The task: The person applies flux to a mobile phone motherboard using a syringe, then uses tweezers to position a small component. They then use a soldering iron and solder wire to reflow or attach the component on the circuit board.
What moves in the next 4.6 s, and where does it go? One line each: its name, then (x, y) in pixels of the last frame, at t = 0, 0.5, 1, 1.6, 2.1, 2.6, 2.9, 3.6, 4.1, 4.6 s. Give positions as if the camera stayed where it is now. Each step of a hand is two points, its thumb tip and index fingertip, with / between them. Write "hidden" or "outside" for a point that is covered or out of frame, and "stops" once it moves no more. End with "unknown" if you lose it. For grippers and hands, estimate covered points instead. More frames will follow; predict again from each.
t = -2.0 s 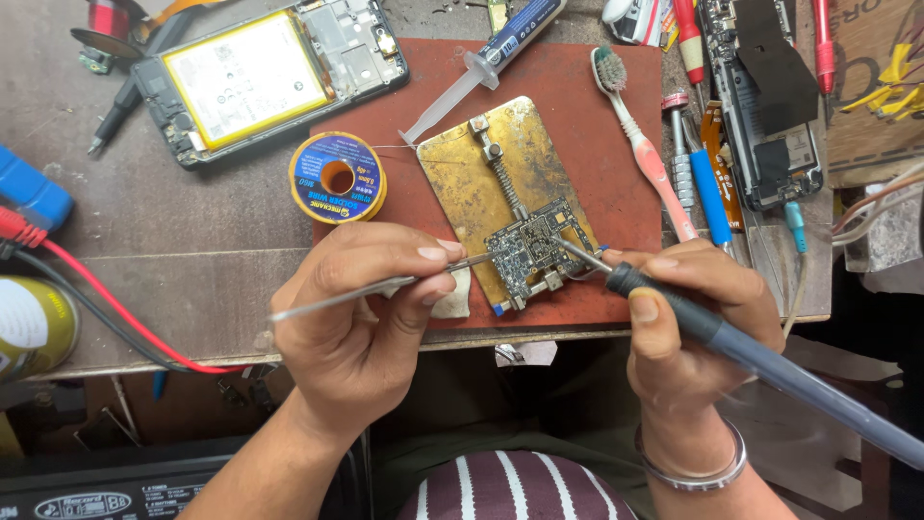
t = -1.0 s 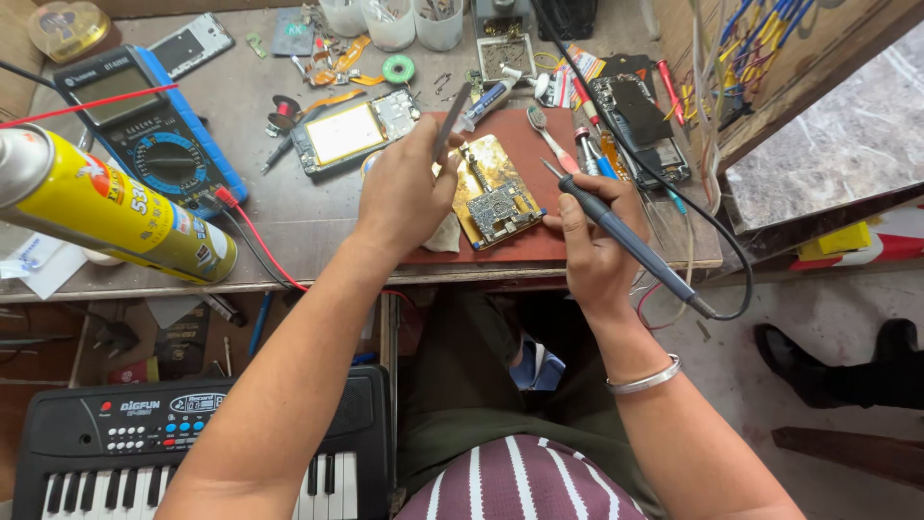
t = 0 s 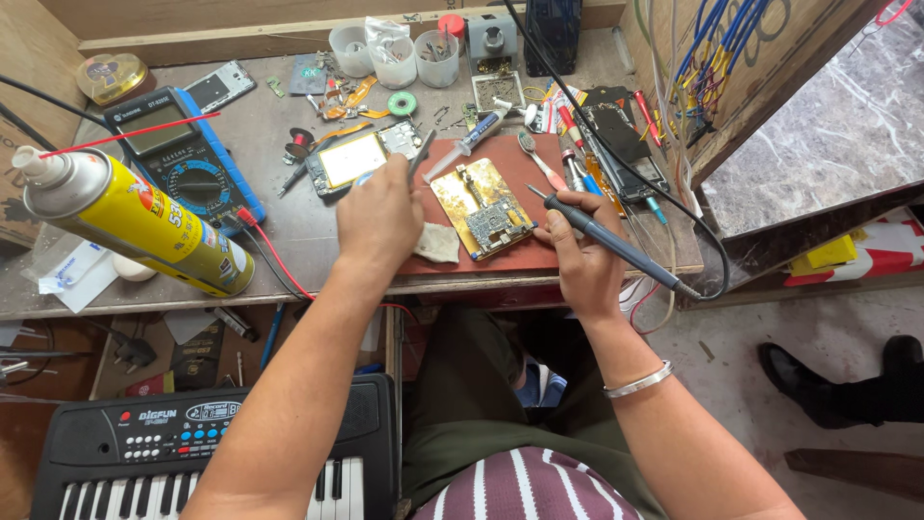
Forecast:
grey-blue soldering iron: (612, 243) (609, 242) (617, 241) (613, 208) (601, 189) (611, 226) (599, 219) (582, 210) stops
metal tweezers: (417, 159) (439, 161) (452, 165) (449, 200) (424, 226) (354, 186) (365, 185) (378, 183) stops
left hand: (415, 195)/(400, 184) (430, 199)/(420, 191) (441, 200)/(433, 190) (438, 225)/(426, 209) (440, 248)/(416, 233) (362, 189)/(384, 200) (381, 188)/(399, 191) (397, 181)/(412, 189) stops
right hand: (553, 214)/(561, 198) (552, 213)/(559, 199) (558, 213)/(563, 199) (550, 184)/(561, 168) (537, 180)/(546, 160) (542, 225)/(556, 217) (544, 215)/(556, 211) (535, 208)/(548, 202) stops

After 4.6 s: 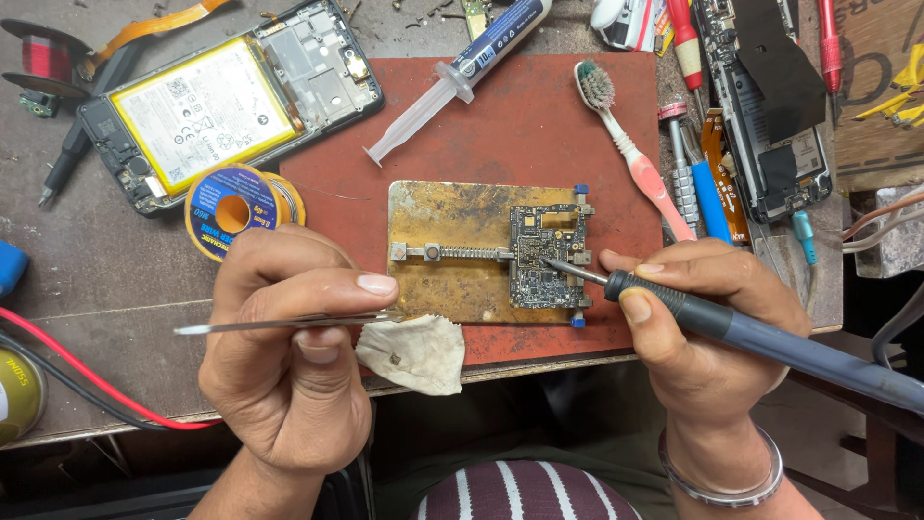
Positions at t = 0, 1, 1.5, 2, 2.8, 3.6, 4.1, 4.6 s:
grey-blue soldering iron: (751, 335) (747, 333) (745, 330) (746, 331) (744, 329) (751, 329) (782, 384) (740, 397)
metal tweezers: (286, 324) (286, 322) (289, 321) (287, 321) (286, 322) (289, 322) (313, 307) (314, 303)
right hand: (634, 286)/(659, 273) (633, 284)/(656, 270) (633, 284)/(658, 271) (634, 285)/(657, 272) (633, 285)/(658, 274) (643, 282)/(666, 269) (650, 304)/(669, 276) (622, 312)/(638, 294)

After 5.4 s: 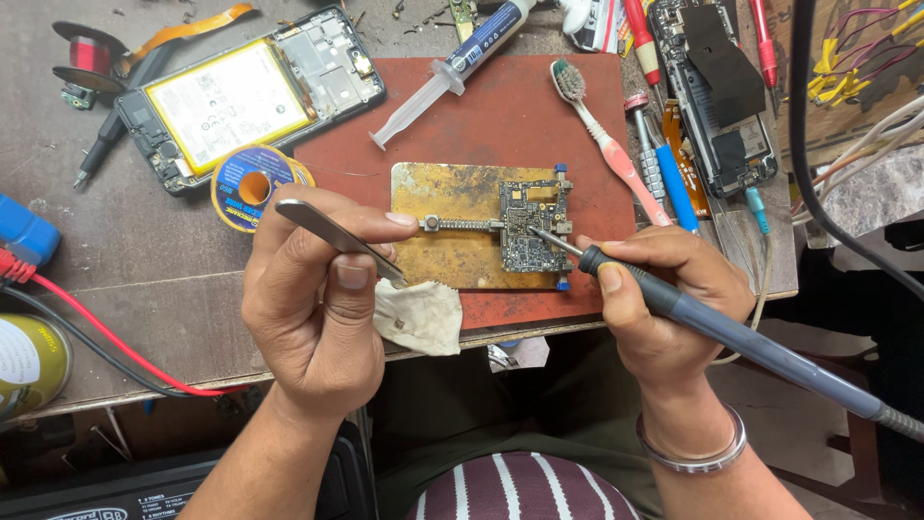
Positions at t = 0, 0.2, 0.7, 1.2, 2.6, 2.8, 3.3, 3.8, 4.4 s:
grey-blue soldering iron: (705, 319) (707, 318) (707, 316) (706, 315) (708, 314) (708, 315) (709, 313) (719, 314) (749, 303)
left hand: (364, 245)/(395, 236) (365, 244)/(396, 235) (365, 246)/(397, 234) (365, 246)/(396, 231) (366, 245)/(399, 232) (367, 247)/(398, 236) (367, 245)/(397, 231) (366, 245)/(396, 235) (325, 264)/(367, 257)
right hand: (606, 261)/(613, 254) (609, 259)/(614, 255) (609, 258)/(614, 253) (610, 259)/(613, 253) (614, 258)/(616, 252) (612, 257)/(614, 252) (612, 254)/(613, 251) (630, 258)/(630, 253) (666, 238)/(653, 222)

